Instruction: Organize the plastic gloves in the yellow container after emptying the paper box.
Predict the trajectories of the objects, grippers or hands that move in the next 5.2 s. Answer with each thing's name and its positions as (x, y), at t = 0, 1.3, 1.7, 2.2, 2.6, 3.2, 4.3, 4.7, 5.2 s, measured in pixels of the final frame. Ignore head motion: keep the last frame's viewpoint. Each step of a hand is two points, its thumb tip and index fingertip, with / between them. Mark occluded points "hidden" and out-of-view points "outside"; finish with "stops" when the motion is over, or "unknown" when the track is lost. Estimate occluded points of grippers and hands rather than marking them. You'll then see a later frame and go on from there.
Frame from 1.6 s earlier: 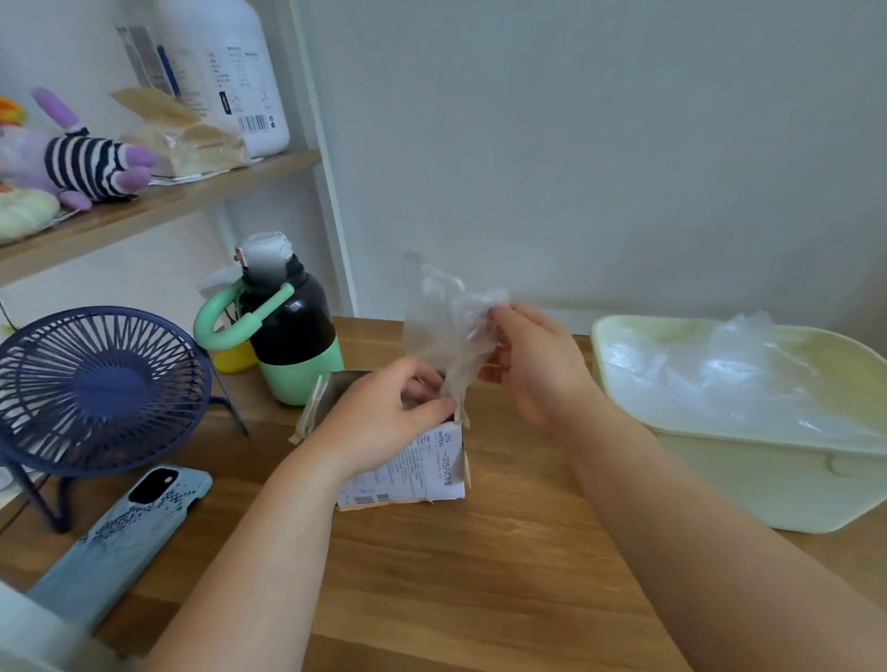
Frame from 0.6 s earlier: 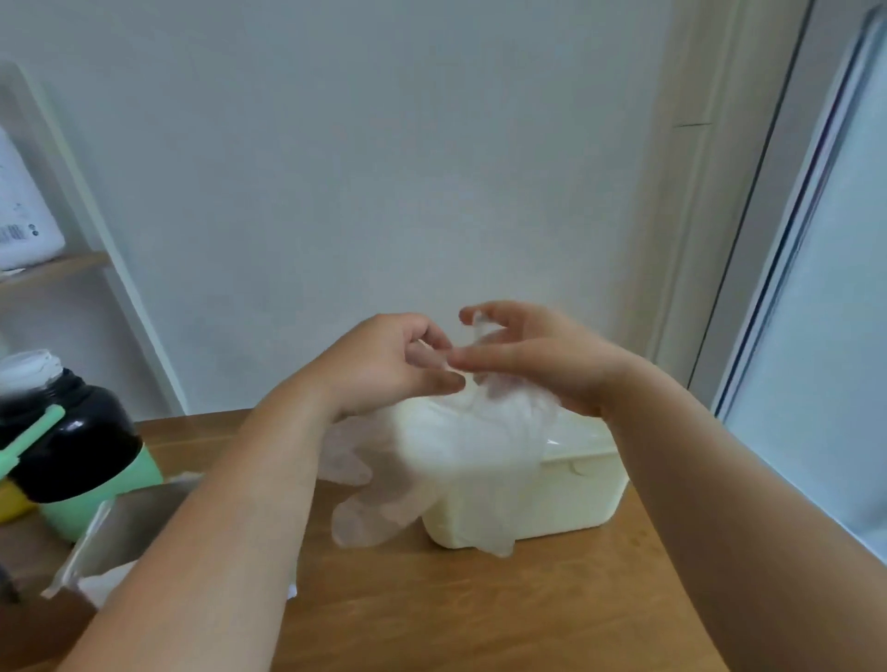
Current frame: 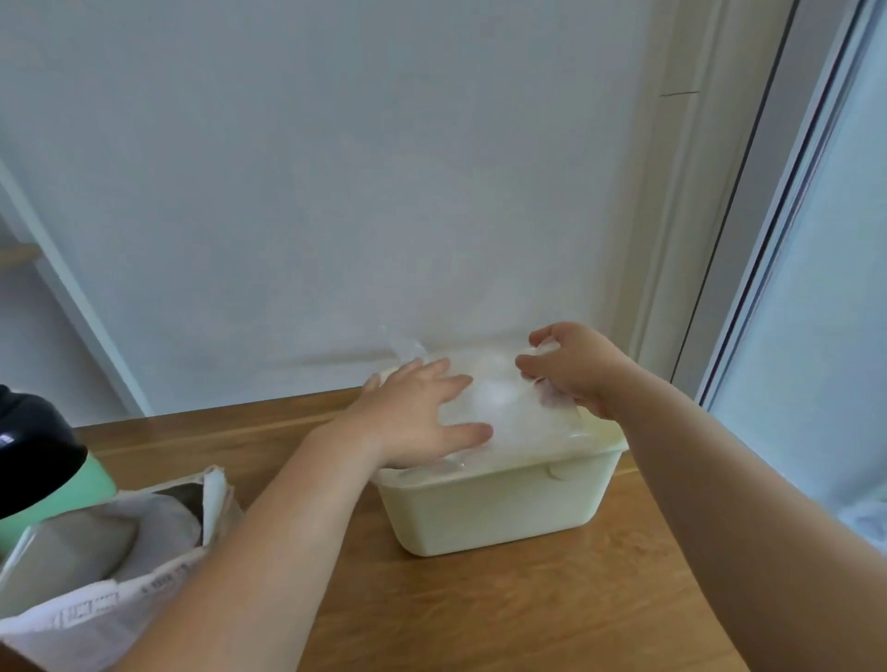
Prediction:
clear plastic glove: (492, 405) (477, 417) hidden hidden hidden hidden hidden hidden hidden
clear plastic glove: hidden hidden hidden hidden (119, 522) (115, 502) (249, 459) (350, 438) (481, 413)
white paper box: (111, 575) (111, 575) (111, 575) (114, 594) (113, 601) (118, 588) stops
left hand: (491, 422)/(475, 369) (475, 413)/(453, 369) (272, 421)/(280, 397) (195, 550)/(177, 585) (129, 479)/(118, 454) (102, 453)/(74, 433) (235, 404)/(239, 390) (309, 351)/(332, 354) (476, 418)/(459, 372)
right hand: (515, 357)/(523, 340) (492, 420)/(505, 380) (319, 398)/(323, 376) (191, 511)/(187, 485) (164, 502)/(173, 479) (173, 427)/(168, 439) (272, 400)/(254, 383) (353, 327)/(371, 308) (528, 370)/(529, 340)

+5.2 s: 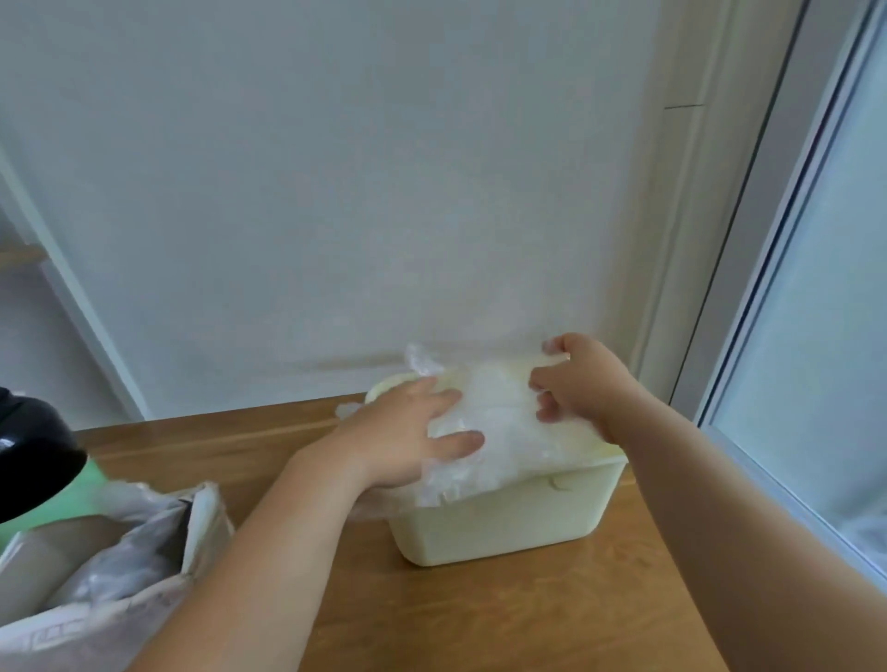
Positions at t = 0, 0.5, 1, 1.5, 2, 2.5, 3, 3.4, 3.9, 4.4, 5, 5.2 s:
clear plastic glove: (485, 423) (487, 417) (486, 431) (459, 432) hidden hidden hidden hidden hidden hidden hidden hidden
clear plastic glove: (122, 554) (122, 554) (122, 554) (122, 554) (122, 554) (124, 510) (110, 515) (163, 475) (258, 447) (334, 433) (497, 416) (504, 419)
white paper box: (111, 589) (111, 589) (111, 589) (111, 589) (111, 589) (111, 589) (111, 589) (128, 610) (116, 594) stops
left hand: (481, 427)/(464, 380) (475, 410)/(474, 393) (471, 474)/(471, 418) (428, 388)/(434, 392) (151, 492)/(136, 504) (139, 493)/(157, 478) (157, 519)/(125, 441) (196, 544)/(188, 482) (229, 416)/(232, 428) (291, 372)/(292, 364) (499, 450)/(474, 386) (507, 463)/(495, 402)
right hand: (533, 379)/(533, 349) (499, 411)/(493, 369) (504, 472)/(505, 423) (476, 386)/(477, 362) (201, 483)/(207, 452) (184, 504)/(193, 476) (144, 466)/(157, 474) (214, 417)/(206, 430) (336, 347)/(290, 370) (412, 369)/(408, 338) (531, 373)/(536, 346) (530, 340)/(527, 311)

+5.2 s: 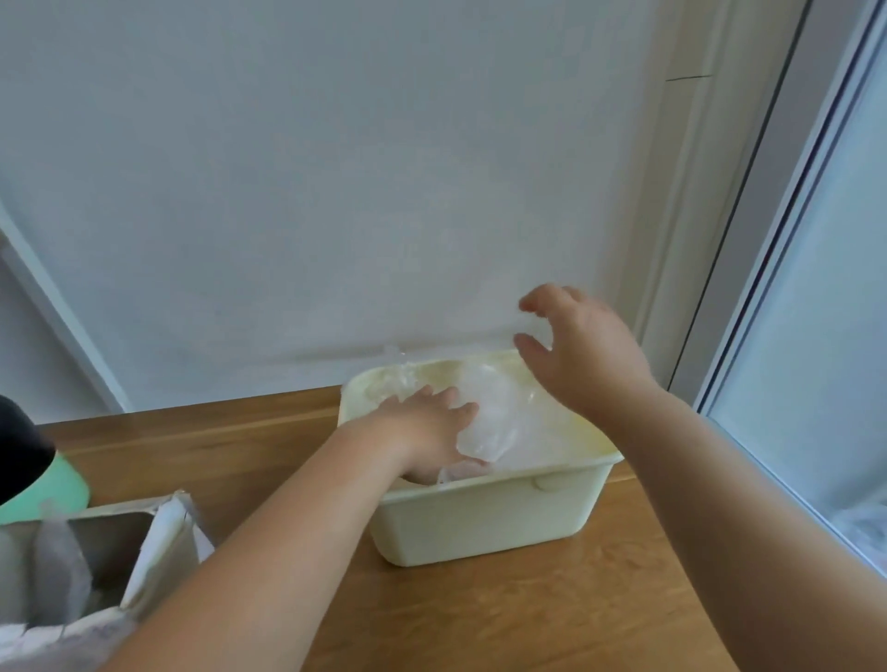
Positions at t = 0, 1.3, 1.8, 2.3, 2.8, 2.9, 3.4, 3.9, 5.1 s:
clear plastic glove: hidden hidden hidden hidden (160, 478) (196, 463) (228, 466) (198, 481) (216, 472)
white paper box: (90, 589) (90, 589) (98, 607) (84, 614) stops
left hand: (490, 461)/(481, 397) (332, 398)/(347, 388) (95, 570)/(99, 539) (105, 550)/(74, 612) (95, 459)/(85, 427) (130, 439)/(103, 380) (199, 434)/(201, 389) (197, 459)/(232, 415) (181, 389)/(204, 397)
right hand: (515, 332)/(513, 301) (386, 370)/(390, 344) (133, 545)/(174, 503) (138, 540)/(172, 505) (155, 432)/(155, 428) (212, 422)/(194, 427) (212, 431)/(171, 445) (227, 458)/(213, 434) (282, 421)/(279, 389)

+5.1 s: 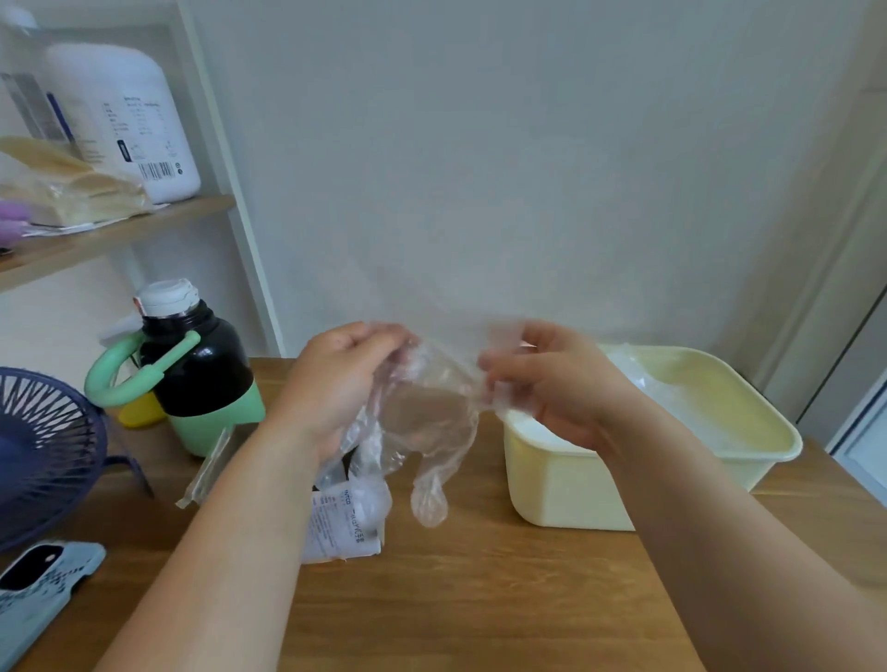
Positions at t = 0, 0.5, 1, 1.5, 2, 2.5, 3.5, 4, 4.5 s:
clear plastic glove: (423, 402) (398, 382) (426, 389) (516, 377) (620, 403) (616, 406) (613, 402) hidden hidden
yellow plastic container: (646, 439) (646, 439) (646, 439) (646, 439) (646, 439) (646, 439) (646, 439) (631, 442) (611, 360)
left hand: (405, 330)/(423, 339) (363, 310)/(380, 315) (412, 319)/(425, 330) (362, 321)/(368, 318) (621, 430)/(588, 375) (598, 453)/(610, 406) (612, 435)/(594, 395) (508, 402)/(511, 409) (517, 332)/(522, 323)
right hand: (476, 369)/(475, 342) (462, 387)/(459, 367) (435, 357)/(456, 272) (572, 315)/(589, 315) (684, 356)/(774, 281) (640, 457)/(622, 399) (632, 430)/(628, 386) (742, 427)/(742, 398) (712, 354)/(697, 325)

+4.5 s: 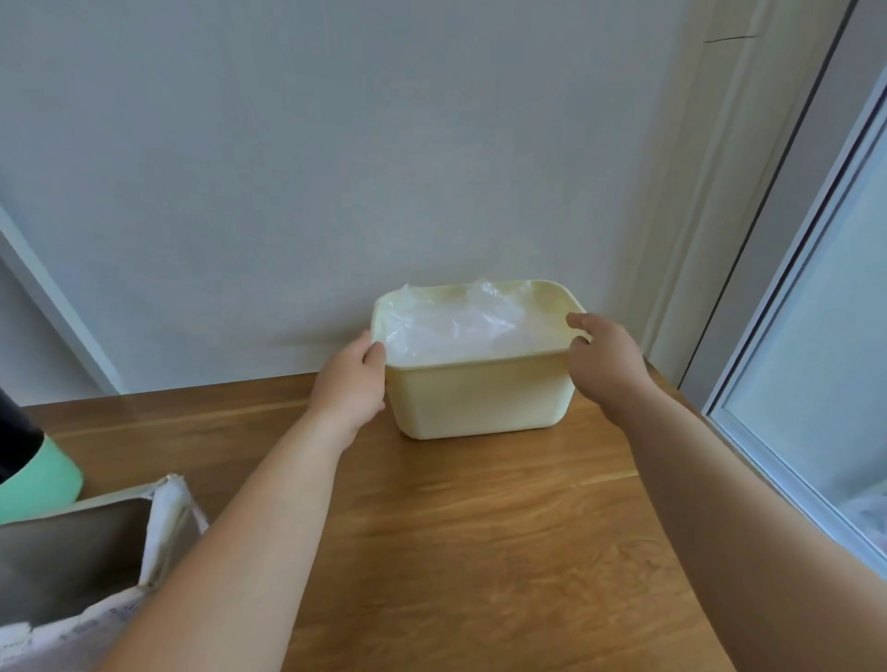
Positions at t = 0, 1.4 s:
white paper box: (83, 585) (222, 471)
yellow plastic container: (480, 360) (455, 361)
left hand: (374, 339)/(386, 325) (171, 421)/(160, 394)
right hand: (583, 338)/(570, 306) (289, 408)/(307, 395)

